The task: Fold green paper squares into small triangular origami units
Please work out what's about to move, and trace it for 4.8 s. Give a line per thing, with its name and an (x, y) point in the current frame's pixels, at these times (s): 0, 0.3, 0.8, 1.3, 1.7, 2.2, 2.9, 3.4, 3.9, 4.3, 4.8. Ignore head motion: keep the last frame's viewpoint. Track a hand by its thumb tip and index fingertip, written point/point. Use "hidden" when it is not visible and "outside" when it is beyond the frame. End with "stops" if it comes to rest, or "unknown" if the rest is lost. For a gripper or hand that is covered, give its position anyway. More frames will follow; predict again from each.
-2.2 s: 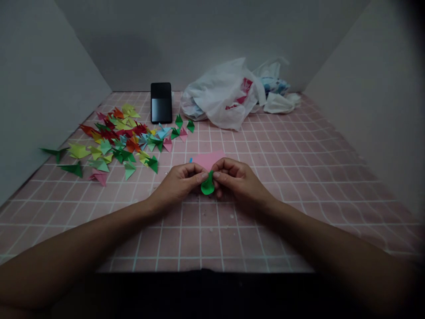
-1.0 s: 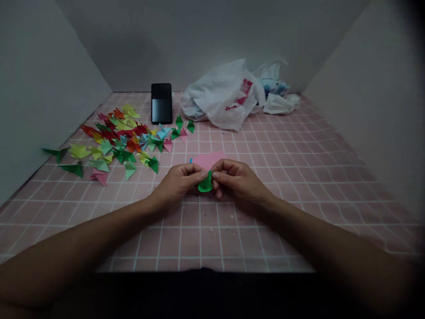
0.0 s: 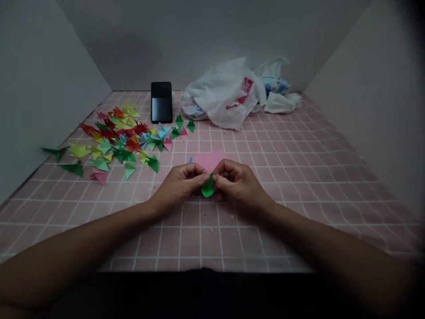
green origami paper: (208, 187) (207, 189) (206, 191) (211, 194) (208, 178) (210, 168) (208, 172) (207, 176) (207, 174) stops
left hand: (214, 178)/(208, 182) (213, 178)/(207, 182) (213, 181)/(208, 183) (212, 186)/(208, 186) (205, 173)/(201, 172) (205, 175)/(200, 175) (210, 183)/(201, 170) (214, 189)/(210, 177) (211, 171)/(210, 177) (208, 166)/(207, 177) (211, 171)/(209, 175)
right hand: (210, 178)/(216, 180) (210, 179)/(214, 181) (209, 177)/(214, 183) (210, 179)/(215, 187) (214, 167)/(216, 173) (208, 175)/(215, 176) (208, 175)/(209, 170) (208, 174)/(210, 171) (207, 177)/(211, 170) (208, 175)/(210, 171) (207, 178)/(210, 170)

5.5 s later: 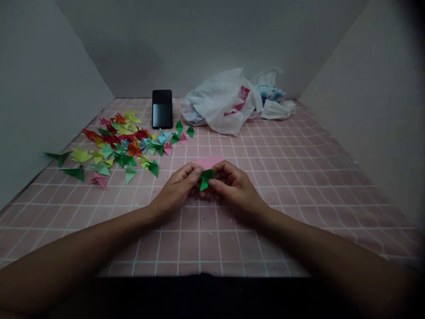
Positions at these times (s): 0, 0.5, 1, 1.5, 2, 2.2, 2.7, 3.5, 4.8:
green origami paper: (206, 179) (208, 180) (208, 180) (207, 183) (207, 183) (206, 184) (206, 184) (205, 186) (206, 188)
left hand: (208, 169)/(205, 177) (213, 181)/(205, 177) stops
right hand: (206, 181)/(212, 178) (207, 180)/(211, 178) (207, 177)/(211, 179) (206, 180)/(210, 179) (208, 175)/(209, 181) (206, 178)/(210, 181) (208, 176)/(210, 181) (206, 180)/(211, 185) (207, 176)/(210, 186)

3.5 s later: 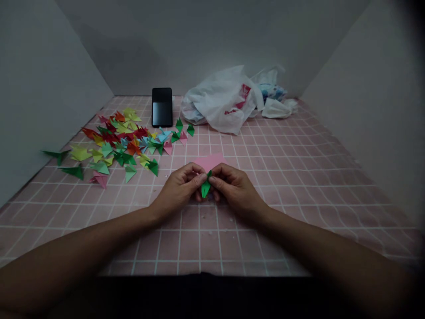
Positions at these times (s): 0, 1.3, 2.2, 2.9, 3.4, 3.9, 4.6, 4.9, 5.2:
green origami paper: (206, 185) (206, 187) (208, 190) (206, 183) (209, 180) (207, 177) (205, 177) (207, 173) (209, 169)
left hand: (213, 177)/(206, 179) (213, 179)/(206, 180) (214, 184)/(208, 187) (212, 177)/(206, 179) (210, 183)/(204, 171) (203, 180)/(202, 171) (203, 170)/(199, 158) (205, 169)/(200, 162) (211, 181)/(207, 174)
right hand: (207, 179)/(211, 184) (208, 175)/(211, 185) (214, 169)/(218, 181) (205, 181)/(213, 182) (209, 180)/(217, 179) (206, 183)/(211, 182) (206, 180)/(209, 186) stops

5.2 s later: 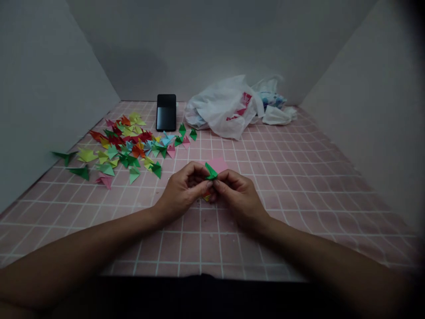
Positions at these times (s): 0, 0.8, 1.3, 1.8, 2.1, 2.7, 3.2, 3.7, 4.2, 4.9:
green origami paper: (211, 173) (211, 177) (212, 176) (213, 177) (212, 177) (209, 175) (214, 179) (213, 183) (212, 182) (210, 177)
left hand: (213, 184)/(209, 177) (211, 184)/(205, 178) (212, 183)/(205, 174) (212, 186)/(207, 187) (214, 185)/(210, 190) (211, 175)/(207, 183) (214, 186)/(209, 173) (209, 182)/(213, 182) (209, 182)/(210, 182) (212, 184)/(208, 181)
right hand: (210, 181)/(213, 186) (211, 184)/(216, 183) (213, 186)/(215, 186) (216, 182)/(212, 186) (215, 183)/(211, 188) (214, 184)/(210, 174) (213, 182)/(221, 191) (210, 186)/(215, 196) (211, 186)/(215, 195) (211, 183)/(217, 185)

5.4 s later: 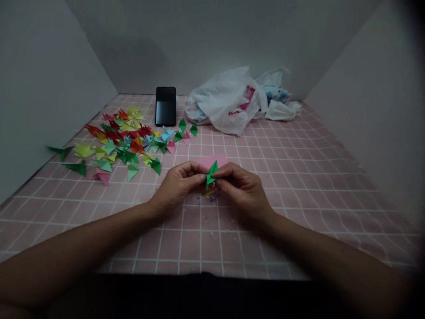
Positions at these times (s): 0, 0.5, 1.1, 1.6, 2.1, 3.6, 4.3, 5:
left hand: (209, 178)/(206, 172) (211, 177)/(204, 168) (213, 184)/(208, 171) (212, 183)/(211, 184) (211, 176)/(208, 186) (211, 170)/(206, 176) (206, 169)/(202, 174) (206, 168)/(202, 175)
right hand: (214, 182)/(214, 181) (216, 176)/(219, 167) (212, 177)/(218, 177) (214, 178)/(218, 179) (211, 180)/(215, 183) (210, 181)/(213, 182) (210, 187)/(207, 175) (207, 186)/(205, 181)

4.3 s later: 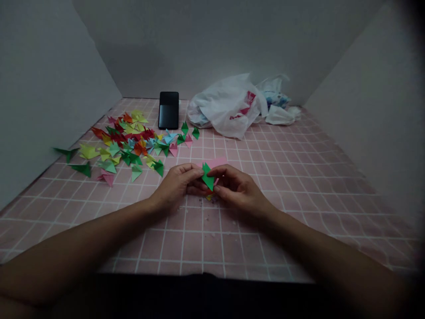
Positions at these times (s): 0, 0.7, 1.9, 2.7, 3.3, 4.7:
left hand: (209, 171)/(204, 176) (208, 171)/(204, 177) (218, 186)/(214, 181) (217, 182)/(209, 171) (215, 181)/(210, 176) (215, 177)/(209, 177)
right hand: (213, 189)/(209, 177) (210, 187)/(208, 183) (222, 178)/(219, 181) (215, 179)/(218, 183) stops

